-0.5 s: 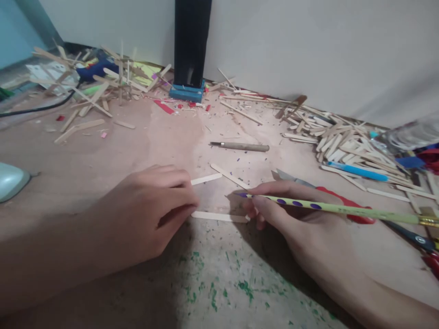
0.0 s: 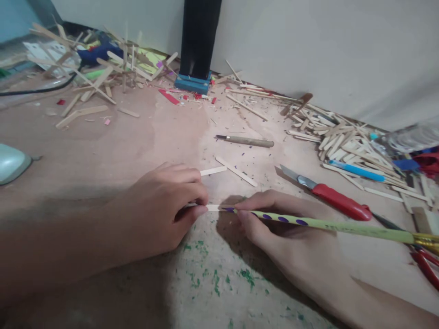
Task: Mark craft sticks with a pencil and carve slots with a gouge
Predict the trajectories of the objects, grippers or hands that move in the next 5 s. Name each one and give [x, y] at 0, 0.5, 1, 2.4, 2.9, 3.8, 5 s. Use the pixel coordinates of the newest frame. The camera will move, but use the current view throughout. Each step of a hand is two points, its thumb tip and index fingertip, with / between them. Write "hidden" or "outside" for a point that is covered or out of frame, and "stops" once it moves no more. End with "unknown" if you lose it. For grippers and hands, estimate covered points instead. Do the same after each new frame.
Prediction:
yellow-green pencil with purple spots: [326, 225] [310, 218] [308, 218] [309, 219] [308, 218] stops

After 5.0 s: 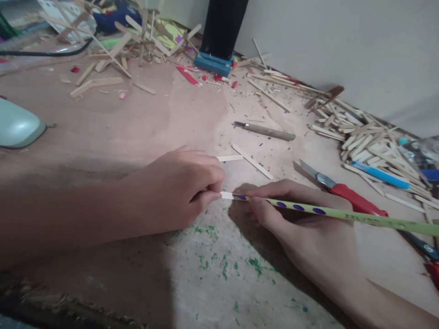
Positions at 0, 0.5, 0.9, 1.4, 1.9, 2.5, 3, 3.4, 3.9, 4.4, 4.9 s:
yellow-green pencil with purple spots: [338, 213] [337, 214] [337, 214] [336, 214] [337, 216] [338, 216] [340, 216] [345, 217] [348, 216] [349, 215] [352, 216]
right hand: [247, 195]/[245, 198] [248, 196]/[246, 200] [246, 197]/[245, 202] [247, 196]/[246, 202] [247, 197]/[247, 203] [247, 197]/[248, 204] [246, 198]/[250, 206] [246, 199]/[253, 209] [250, 198]/[253, 208] [253, 199]/[254, 208] [255, 198]/[257, 209]

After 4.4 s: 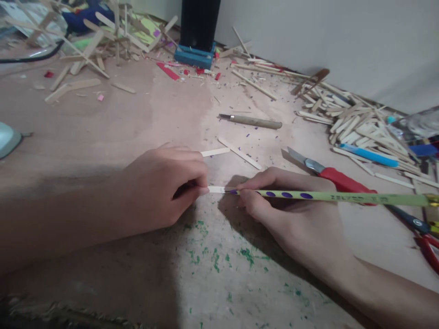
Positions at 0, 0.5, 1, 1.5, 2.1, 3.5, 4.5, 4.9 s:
right hand: [239, 190]/[240, 199] [241, 189]/[243, 199] [246, 186]/[249, 196] [235, 186]/[234, 193] [237, 188]/[233, 194] [238, 188]/[245, 198] [242, 188]/[247, 197] [243, 188]/[248, 196]

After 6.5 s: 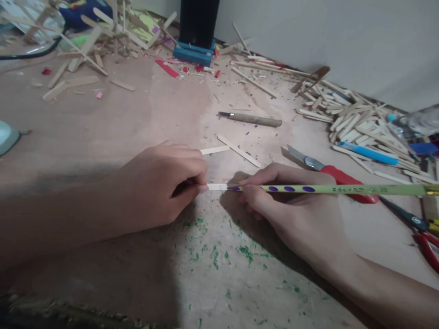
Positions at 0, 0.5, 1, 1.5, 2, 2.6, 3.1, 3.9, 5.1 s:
yellow-green pencil with purple spots: [333, 189] [342, 189] [364, 192] [354, 185] [339, 185] [350, 197] [347, 204] [388, 194] [378, 173]
wooden craft stick: [219, 186] [218, 186] [226, 186] [239, 160] [243, 148] [247, 148] stops
wooden craft stick: [209, 151] [209, 151] [209, 151] [208, 151] [198, 138] [225, 187] [220, 195] [217, 145] [224, 184]
wooden craft stick: [239, 151] [239, 151] [239, 151] [239, 151] [243, 140] stops
left hand: [200, 179]/[194, 193] [203, 178]/[194, 193] [203, 168]/[206, 177] [197, 152]/[195, 157] [194, 128]/[200, 131] [209, 181]/[208, 190] [209, 186]/[209, 192] [198, 142]/[194, 153] [207, 177]/[206, 190]
right hand: [240, 184]/[246, 194] [239, 185]/[248, 197] [257, 171]/[255, 182] [268, 152]/[255, 161] [264, 150]/[251, 151] [265, 162]/[248, 157] [261, 163]/[242, 157] [290, 145]/[272, 139] [276, 150]/[269, 159]

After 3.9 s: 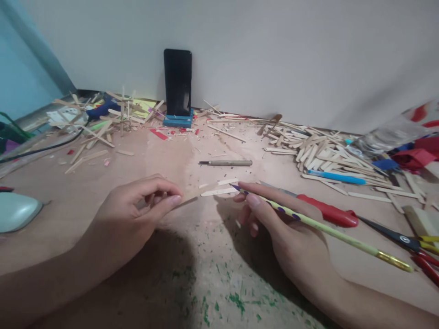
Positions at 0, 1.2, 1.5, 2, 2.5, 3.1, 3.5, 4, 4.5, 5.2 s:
yellow-green pencil with purple spots: [316, 225] [307, 207] [305, 207] stops
wooden craft stick: [194, 194] [206, 226] stops
left hand: [178, 194]/[177, 202] [190, 222]/[192, 234] stops
right hand: [244, 191]/[235, 184] [237, 195]/[237, 199] [235, 197]/[235, 200] [233, 197]/[234, 201] stops

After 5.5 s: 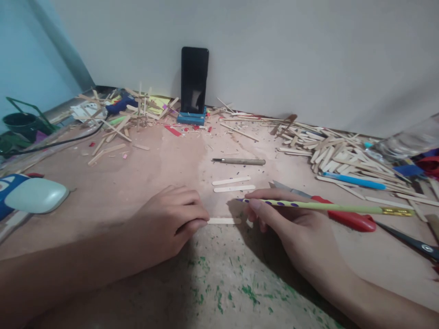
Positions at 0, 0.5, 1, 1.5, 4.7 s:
yellow-green pencil with purple spots: [322, 207] [321, 206] [329, 206] [320, 214] [300, 219]
left hand: [204, 215]/[206, 225] [205, 215]/[206, 225] [205, 215]/[207, 224] [203, 215]/[207, 227] [213, 218]/[216, 219]
right hand: [247, 195]/[248, 197] [249, 196]/[249, 198] [255, 192]/[254, 197] [242, 202]/[243, 203] [230, 214]/[229, 225]

